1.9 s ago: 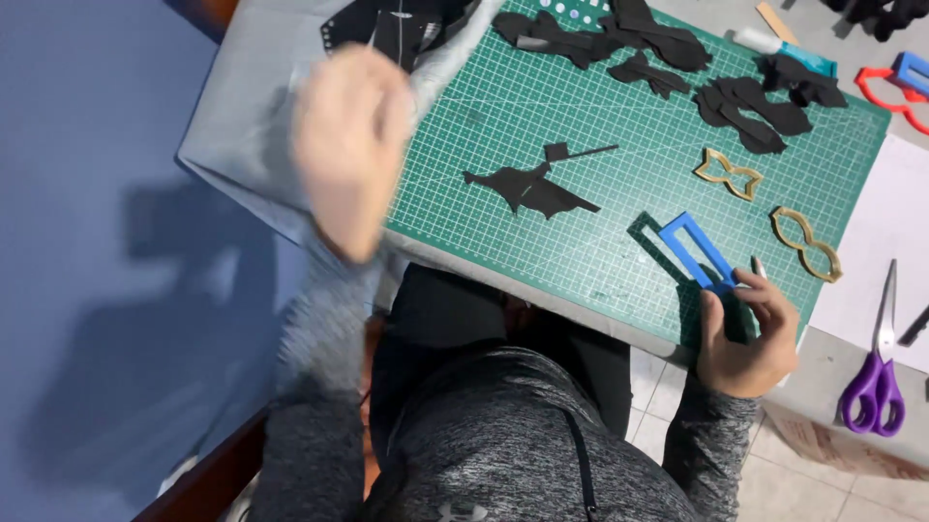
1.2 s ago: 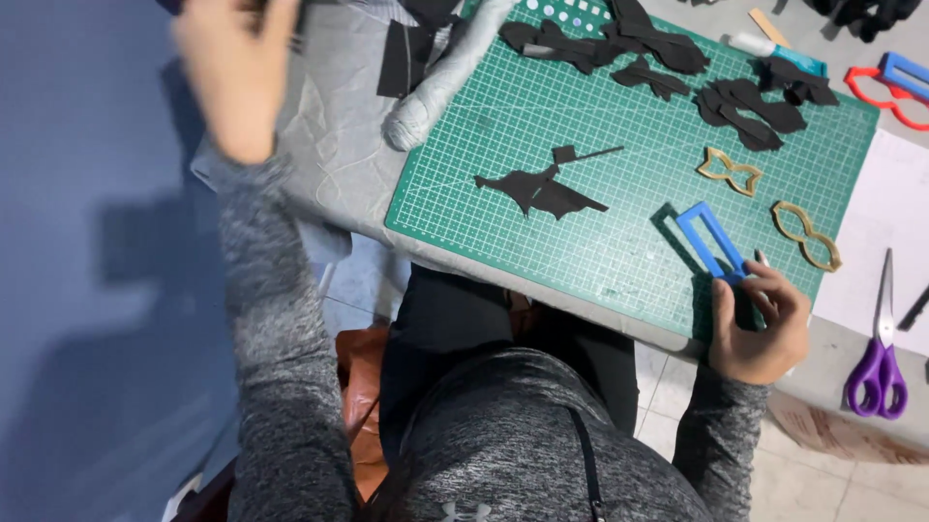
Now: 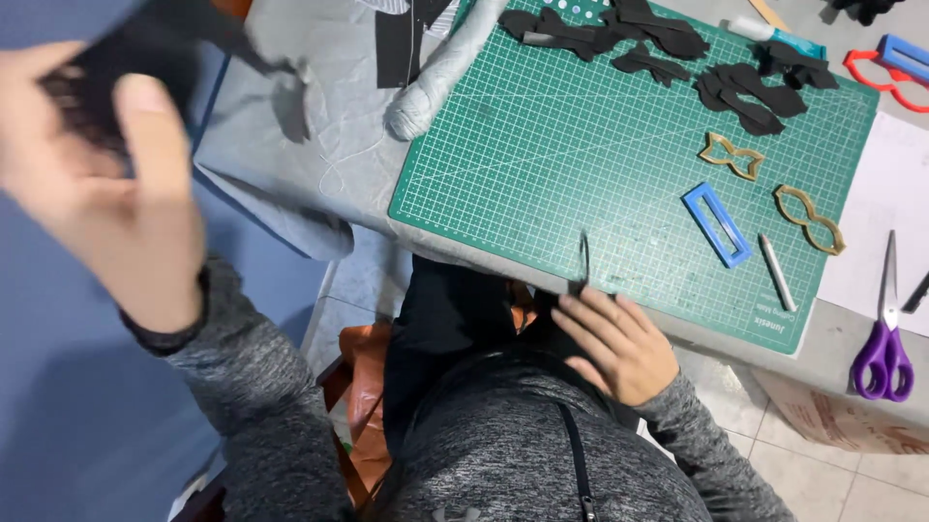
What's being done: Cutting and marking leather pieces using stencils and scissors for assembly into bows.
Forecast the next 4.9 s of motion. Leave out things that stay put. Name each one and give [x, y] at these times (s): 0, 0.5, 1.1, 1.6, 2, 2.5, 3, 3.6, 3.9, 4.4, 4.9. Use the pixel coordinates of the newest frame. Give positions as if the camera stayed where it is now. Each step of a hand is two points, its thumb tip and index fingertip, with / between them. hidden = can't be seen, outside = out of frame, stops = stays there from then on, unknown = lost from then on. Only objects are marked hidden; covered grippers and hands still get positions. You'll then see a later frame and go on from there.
long black leather strip with perforated end: [152, 51] [645, 116] [644, 252] [692, 225] stops
gold rounded bow stencil: [809, 219] [809, 219] [809, 219] [809, 219] [809, 219] [819, 209] [693, 250] [597, 252] stops
left hand: [138, 87]/[98, 52] [554, 112]/[586, 59] [554, 220]/[562, 221] [486, 230]/[524, 216] [529, 289]/[547, 264] [561, 318]/[586, 271] [538, 266]/[524, 217] [568, 262]/[579, 232] stops
right hand: [562, 361]/[556, 309] [606, 277]/[708, 167] [750, 264]/[743, 257] [868, 309]/[852, 295] [813, 247]/[848, 209] [827, 244]/[846, 215] [685, 280]/[739, 266] [601, 290]/[647, 252] [621, 290]/[664, 267] [618, 294]/[659, 275] [618, 294]/[658, 275]

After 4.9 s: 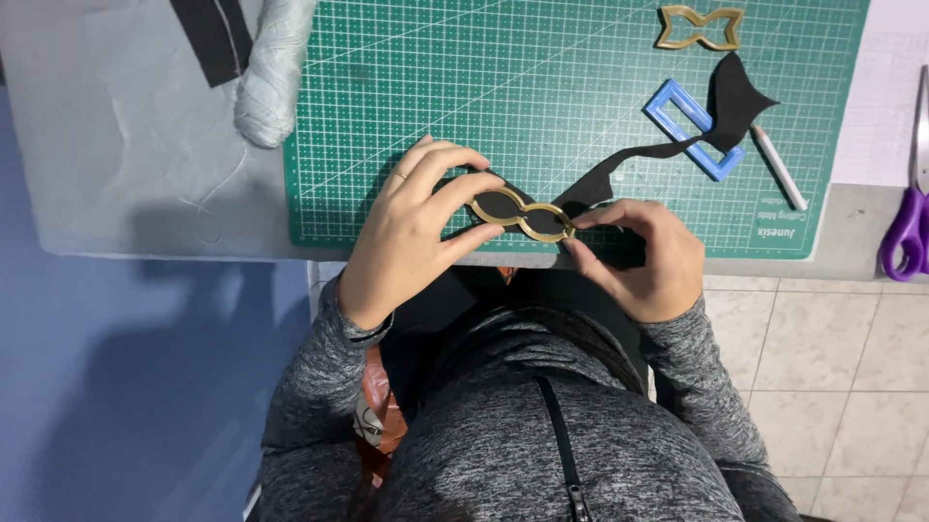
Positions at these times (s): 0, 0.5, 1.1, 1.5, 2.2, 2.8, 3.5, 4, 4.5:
left hand: [500, 225]/[499, 190] [503, 228]/[497, 176] [502, 221]/[496, 176] [501, 216]/[498, 176] [500, 213]/[497, 174] [500, 213]/[497, 174] [500, 213]/[497, 174] [499, 213]/[496, 174] [498, 226]/[492, 156]
right hand: [568, 241]/[606, 211] [569, 238]/[606, 211] [568, 236]/[605, 211] [566, 237]/[605, 212] [565, 236]/[603, 214] [567, 234]/[602, 211] [566, 234]/[597, 216] [560, 235]/[594, 215] [578, 237]/[612, 232]

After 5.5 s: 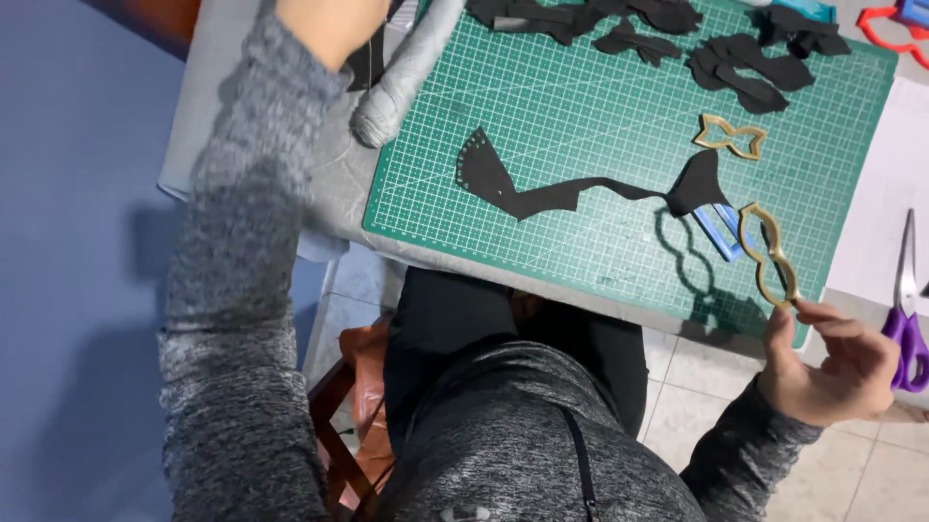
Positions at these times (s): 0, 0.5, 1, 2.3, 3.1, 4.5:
gold rounded bow stencil: [768, 257] [753, 261] [763, 272] [602, 269] [602, 281] [608, 266]
small scalloped black leather piece: hidden hidden hidden [612, 262] [631, 263] [623, 247]
right hand: [784, 304]/[835, 330] [769, 311]/[819, 334] [776, 320]/[825, 343] [654, 289]/[679, 288] [642, 309]/[665, 308] [645, 286]/[658, 261]

